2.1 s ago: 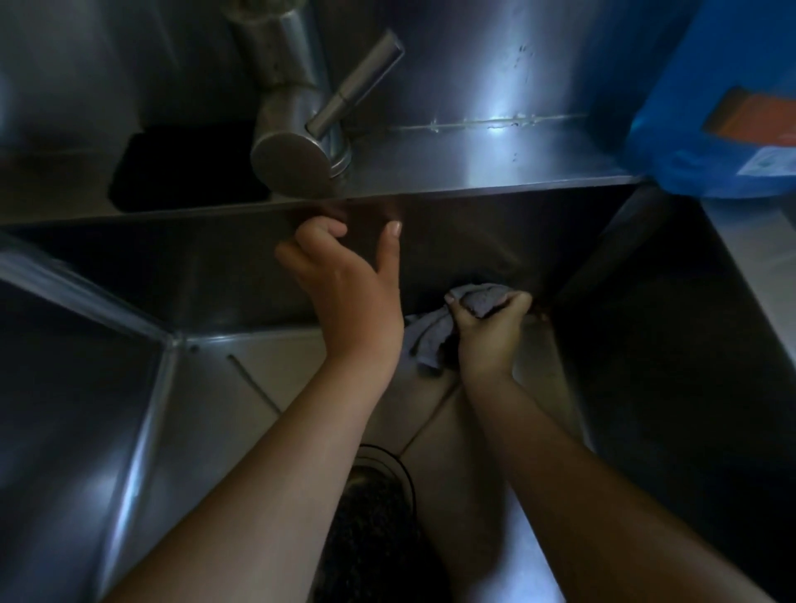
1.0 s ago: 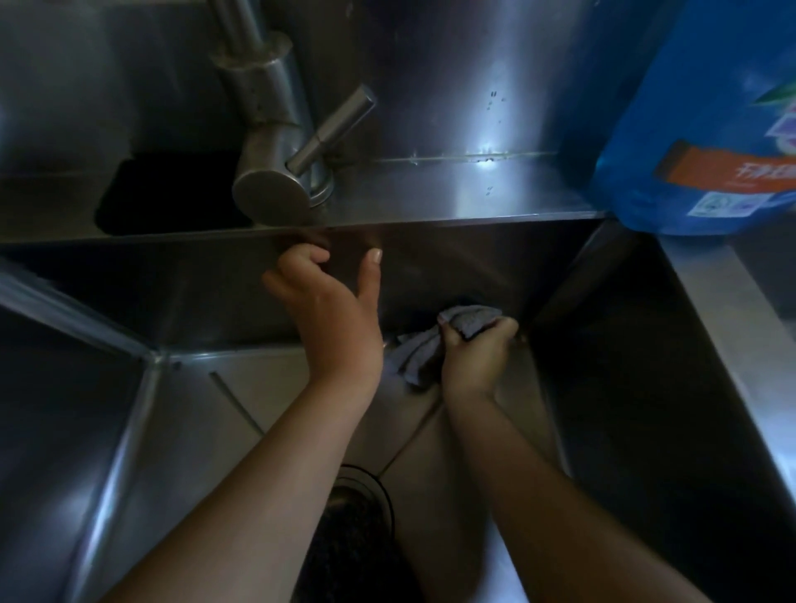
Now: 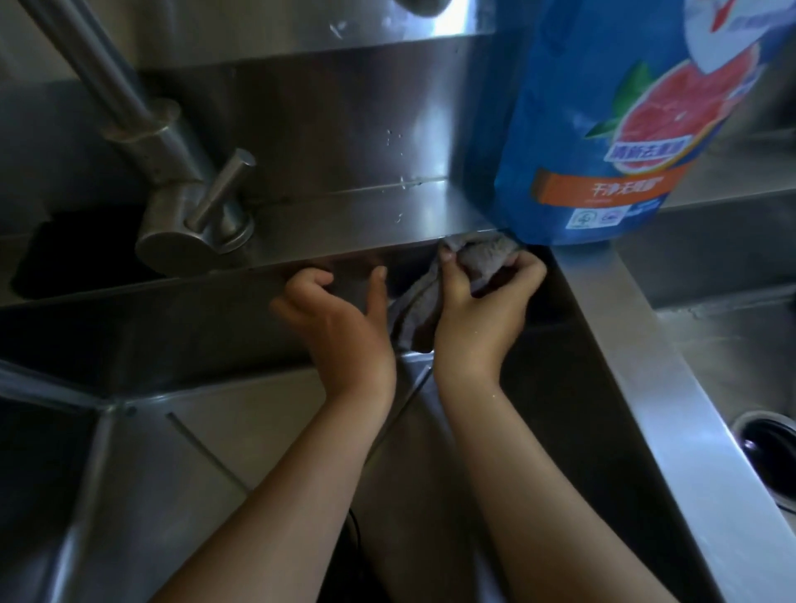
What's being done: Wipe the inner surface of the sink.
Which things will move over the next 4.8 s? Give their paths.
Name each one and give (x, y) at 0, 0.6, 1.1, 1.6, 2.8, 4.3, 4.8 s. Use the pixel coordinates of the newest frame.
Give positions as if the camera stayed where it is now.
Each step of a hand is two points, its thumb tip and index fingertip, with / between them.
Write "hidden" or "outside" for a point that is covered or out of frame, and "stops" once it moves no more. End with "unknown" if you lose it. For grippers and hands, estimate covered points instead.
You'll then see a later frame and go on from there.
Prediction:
gray cleaning cloth: (450, 279) (445, 333) (440, 275) (445, 302) (385, 194) (414, 279) (408, 192)
left hand: (378, 275)/(329, 279) (378, 273)/(332, 282) (378, 274)/(331, 280) (376, 277)/(331, 283) (178, 304)/(103, 276) (230, 341)/(172, 241) (233, 321)/(162, 216)
right hand: (447, 251)/(492, 248) (447, 324)/(468, 316) (422, 270)/(461, 267) (433, 299)/(462, 291) (370, 198)/(395, 165) (295, 221)/(318, 195) (406, 219)/(424, 191)

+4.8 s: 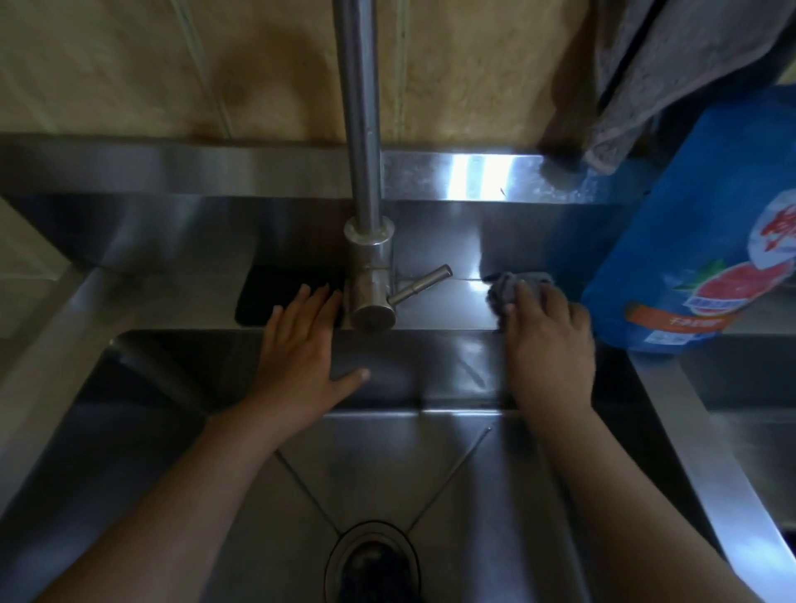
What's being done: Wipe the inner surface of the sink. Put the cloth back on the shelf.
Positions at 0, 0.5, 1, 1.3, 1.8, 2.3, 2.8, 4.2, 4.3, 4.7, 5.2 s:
gray cleaning cloth: (516, 290) (418, 286) (521, 285) (462, 295) (509, 424) outside hidden hidden hidden hidden hidden
left hand: (369, 365)/(337, 280) (371, 358)/(335, 281) (376, 357)/(337, 277) (377, 357)/(336, 279) (328, 365)/(265, 274) outside/(247, 460) unknown
right hand: (515, 311)/(525, 289) (417, 304)/(423, 281) (506, 305)/(522, 281) (460, 325)/(455, 279) (508, 372)/(502, 339) outside/(672, 511) unknown

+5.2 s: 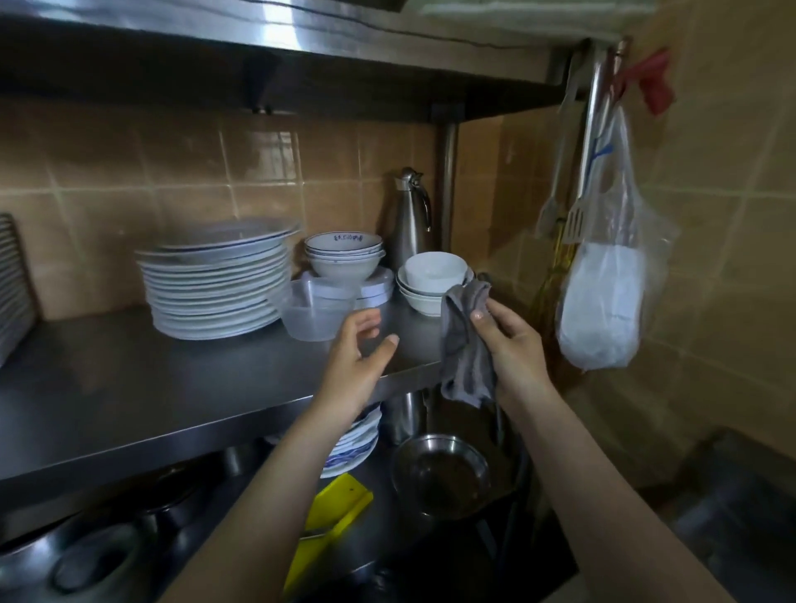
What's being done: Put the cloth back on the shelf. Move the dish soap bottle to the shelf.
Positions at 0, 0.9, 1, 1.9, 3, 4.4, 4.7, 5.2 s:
gray cleaning cloth: (465, 343) (444, 330) (443, 333) (448, 336) (446, 321) hidden hidden hidden
left hand: (393, 335)/(383, 312) (405, 302)/(399, 286) (407, 303)/(400, 287) (413, 312)/(409, 299) (532, 341)/(530, 316) unknown
right hand: (472, 311)/(476, 297) (443, 316)/(453, 306) (442, 314)/(449, 315) (442, 340)/(443, 322) (624, 370)/(665, 354) unknown

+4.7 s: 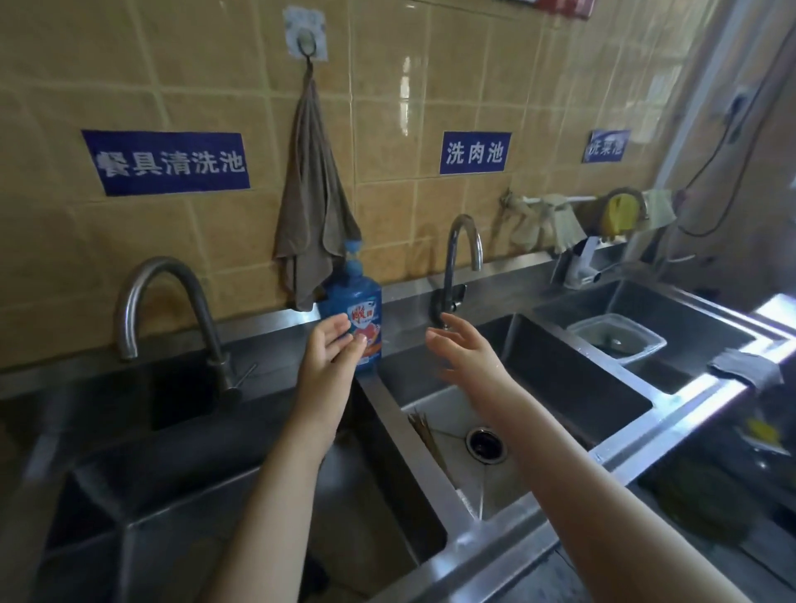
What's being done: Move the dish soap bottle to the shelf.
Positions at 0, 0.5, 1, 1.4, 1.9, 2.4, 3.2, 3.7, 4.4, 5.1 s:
blue dish soap pump bottle: (353, 316) (353, 316) (353, 316) (353, 316) (355, 319) (357, 320) (393, 320) (453, 299) outside hidden
left hand: (360, 332)/(352, 316) (360, 312)/(346, 297) (368, 315)/(351, 308) (359, 311)/(331, 315) (361, 308)/(336, 296) (367, 316)/(346, 297) (412, 304)/(381, 296) (483, 277)/(458, 261) outside unknown
right hand: (427, 333)/(438, 313) (403, 306)/(414, 288) (393, 308)/(394, 290) (376, 318)/(375, 297) (357, 336)/(351, 313) (361, 338)/(354, 312) (398, 343)/(382, 319) (467, 331)/(422, 295) (776, 443)/(631, 374) unknown

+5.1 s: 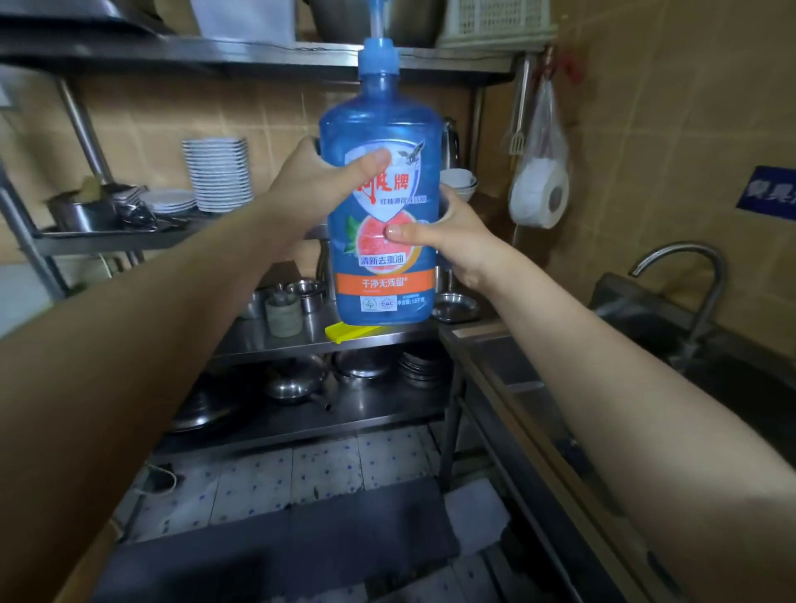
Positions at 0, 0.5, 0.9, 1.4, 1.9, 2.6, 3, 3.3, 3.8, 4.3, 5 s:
blue dish soap pump bottle: (382, 209) (354, 187) (359, 182) (354, 175) (362, 168) (414, 164) (422, 173) stops
left hand: (388, 154)/(379, 149) (359, 147)/(341, 141) (365, 149)/(349, 146) (356, 151)/(354, 149) (366, 148)/(366, 145) (418, 147)/(415, 146) (427, 160)/(425, 156) (429, 161)/(426, 160) (429, 166)/(417, 158) (426, 179)/(426, 158) (425, 181)/(417, 170)
right hand: (384, 240)/(403, 200) (357, 207)/(372, 181) (360, 195)/(371, 175) (357, 188)/(369, 171) (366, 182)/(380, 167) (415, 174)/(425, 163) (424, 183)/(430, 174) (427, 187)/(431, 177) stops

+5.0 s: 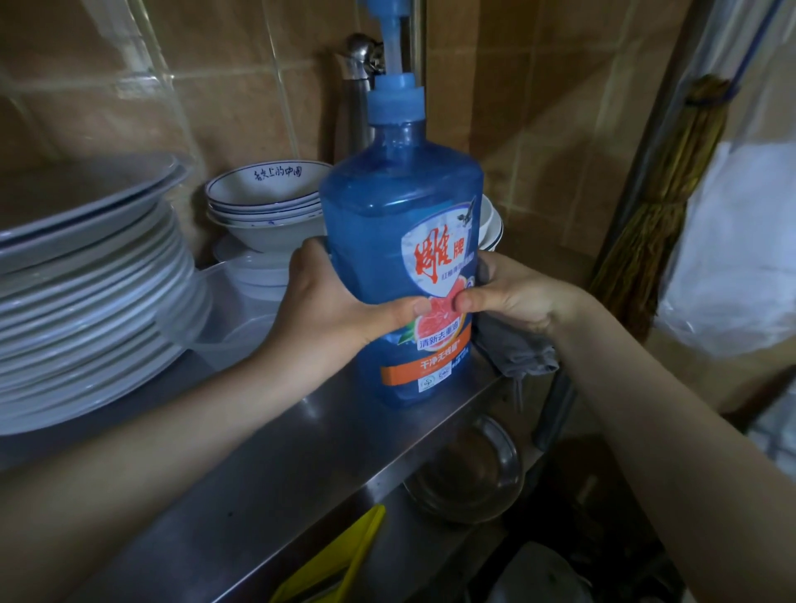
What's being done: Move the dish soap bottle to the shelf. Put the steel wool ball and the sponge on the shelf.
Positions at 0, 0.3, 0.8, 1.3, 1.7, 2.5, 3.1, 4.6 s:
blue dish soap pump bottle: (408, 271) (406, 274) (383, 291) (383, 291) (383, 291) hidden hidden hidden
left hand: (424, 308)/(359, 247) (423, 304)/(377, 243) (367, 321)/(316, 265) (524, 394)/(517, 282) outside unknown
right hand: (448, 301)/(406, 271) (446, 309)/(410, 273) (475, 314)/(470, 253) (647, 362)/(689, 277) outside unknown

